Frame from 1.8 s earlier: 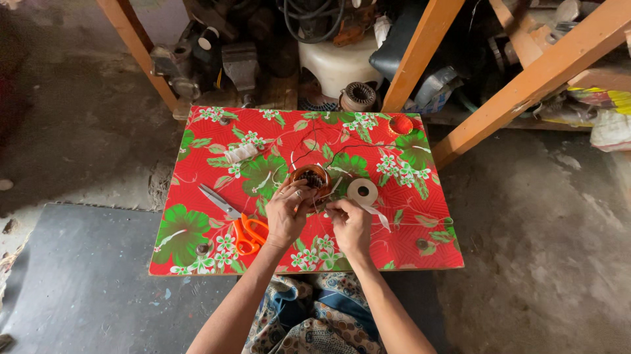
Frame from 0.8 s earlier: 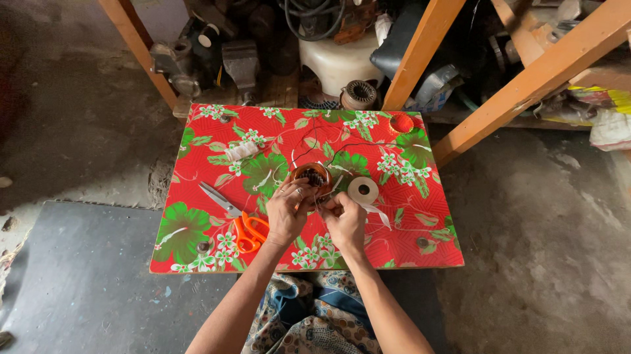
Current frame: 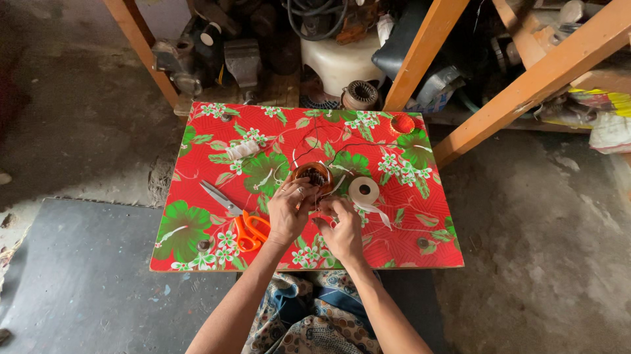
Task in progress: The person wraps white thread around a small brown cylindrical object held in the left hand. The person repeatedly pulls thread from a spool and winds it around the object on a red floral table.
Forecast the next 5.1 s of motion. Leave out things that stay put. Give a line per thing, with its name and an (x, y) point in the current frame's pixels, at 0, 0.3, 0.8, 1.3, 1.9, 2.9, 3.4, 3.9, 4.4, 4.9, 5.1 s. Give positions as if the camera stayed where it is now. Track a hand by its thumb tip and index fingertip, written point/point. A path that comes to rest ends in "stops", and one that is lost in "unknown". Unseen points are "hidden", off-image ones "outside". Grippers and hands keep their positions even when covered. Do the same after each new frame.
length of white thread: (320, 199) (321, 199) (320, 200) (321, 202) (322, 191) (323, 200) (323, 199) (397, 162) (339, 186) (332, 187) (355, 172)
right hand: (317, 219)/(322, 203) (319, 219)/(321, 204) (320, 220)/(321, 206) (323, 206)/(328, 204) (323, 178)/(324, 173) (314, 178)/(316, 175) (312, 172)/(317, 171) (513, 138)/(513, 138) (351, 174)/(353, 167) (339, 184)/(342, 183) (397, 158)/(398, 159)

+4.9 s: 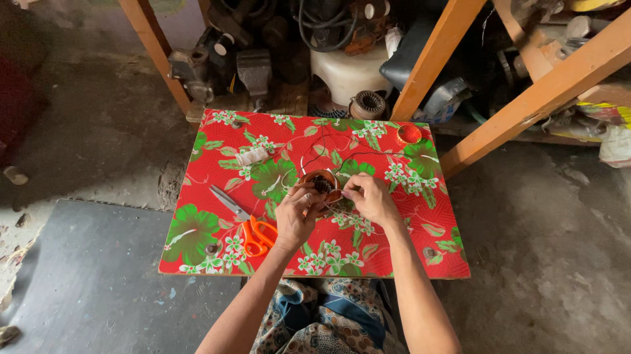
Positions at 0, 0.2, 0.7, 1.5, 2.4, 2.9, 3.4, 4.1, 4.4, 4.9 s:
length of white thread: (338, 194) (362, 179) (340, 193) (371, 180) (341, 190) (368, 180) (342, 193) (355, 183) (379, 184) (338, 199)
right hand: (346, 191)/(348, 189) (404, 166)/(405, 167) (348, 193)/(350, 186) (408, 173)/(414, 170) (352, 189)/(351, 177) (409, 173)/(412, 171) (355, 192)/(355, 179) (382, 178)/(385, 176) (432, 179)/(437, 181) (348, 200)/(345, 175)

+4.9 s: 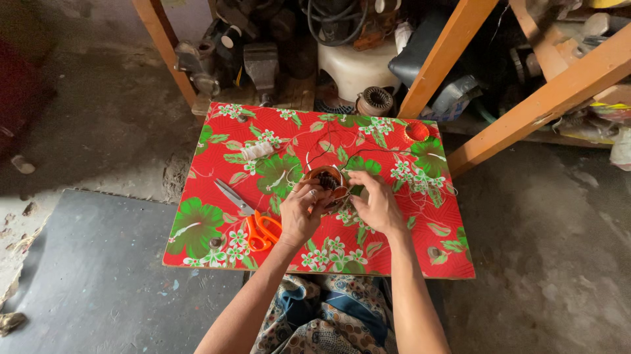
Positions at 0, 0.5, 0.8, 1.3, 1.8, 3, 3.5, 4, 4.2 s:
length of white thread: (344, 197) (356, 187) (383, 191) (348, 196) (342, 188) (334, 184) (324, 192) (333, 213) (330, 207)
right hand: (354, 198)/(351, 173) (382, 186)/(376, 185) (433, 201)/(433, 191) (359, 196)/(360, 178) (350, 185)/(351, 192) (323, 156)/(324, 167) (327, 190)/(330, 195) (325, 230)/(325, 230) (323, 224)/(322, 225)

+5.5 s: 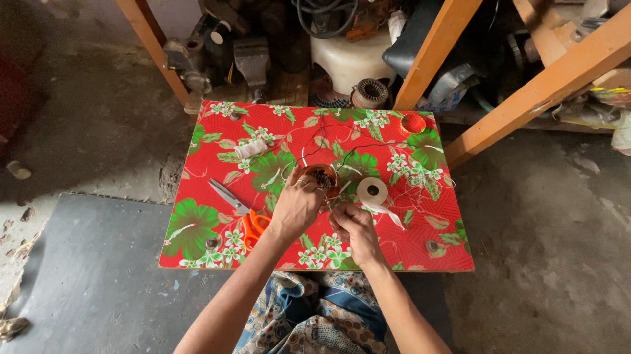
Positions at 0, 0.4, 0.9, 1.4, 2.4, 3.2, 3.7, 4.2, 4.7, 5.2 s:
length of white thread: (329, 206) (337, 199) (328, 211) (331, 215) (389, 226) (389, 223) (362, 212) (344, 210) (338, 209) (332, 208)
right hand: (337, 211)/(335, 219) (340, 203)/(337, 216) (329, 217)/(324, 230) (333, 219)/(328, 230) (434, 175)/(435, 171) (412, 179)/(412, 170) (377, 189)/(379, 189) (353, 220)/(352, 216) (348, 216)/(346, 211) (337, 217)/(339, 215)

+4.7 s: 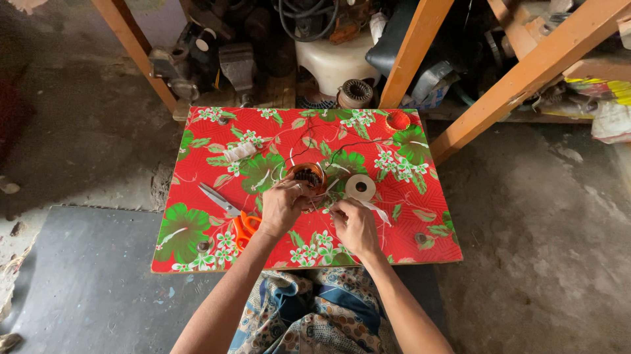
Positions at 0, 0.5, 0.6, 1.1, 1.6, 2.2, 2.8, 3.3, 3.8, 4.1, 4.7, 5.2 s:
length of white thread: (325, 207) (320, 207) (318, 207) (315, 202) (314, 201) (325, 192) (327, 209) (326, 210) (327, 210) (328, 209) (353, 154) (350, 171)
right hand: (336, 214)/(334, 209) (325, 215)/(327, 213) (324, 215)/(325, 214) (315, 208)/(318, 207) (314, 210)/(315, 204) (330, 189)/(331, 185) (315, 187)/(309, 194) (312, 187)/(313, 194) (316, 182)/(306, 179) (312, 179)/(306, 176) (403, 120)/(405, 121) (385, 143)/(385, 141)

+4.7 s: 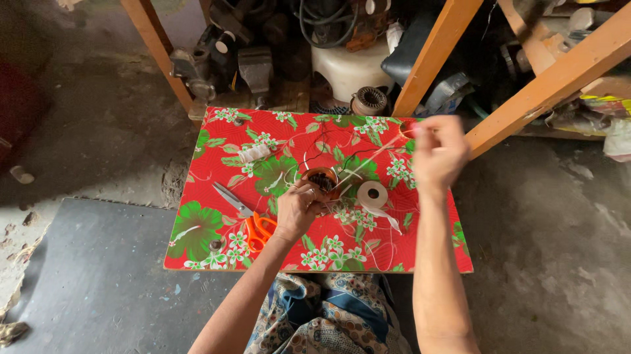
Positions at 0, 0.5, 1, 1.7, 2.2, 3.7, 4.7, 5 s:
length of white thread: (371, 159) (364, 176) (336, 191) (336, 190) (381, 175) (356, 179) (338, 192) (336, 182)
right hand: (423, 128)/(425, 129) (401, 149)/(401, 148) (341, 188)/(346, 185) (342, 190)/(345, 182) (436, 160)/(439, 162) (380, 173)/(383, 170) (346, 194)/(354, 198) (343, 169)/(342, 177)

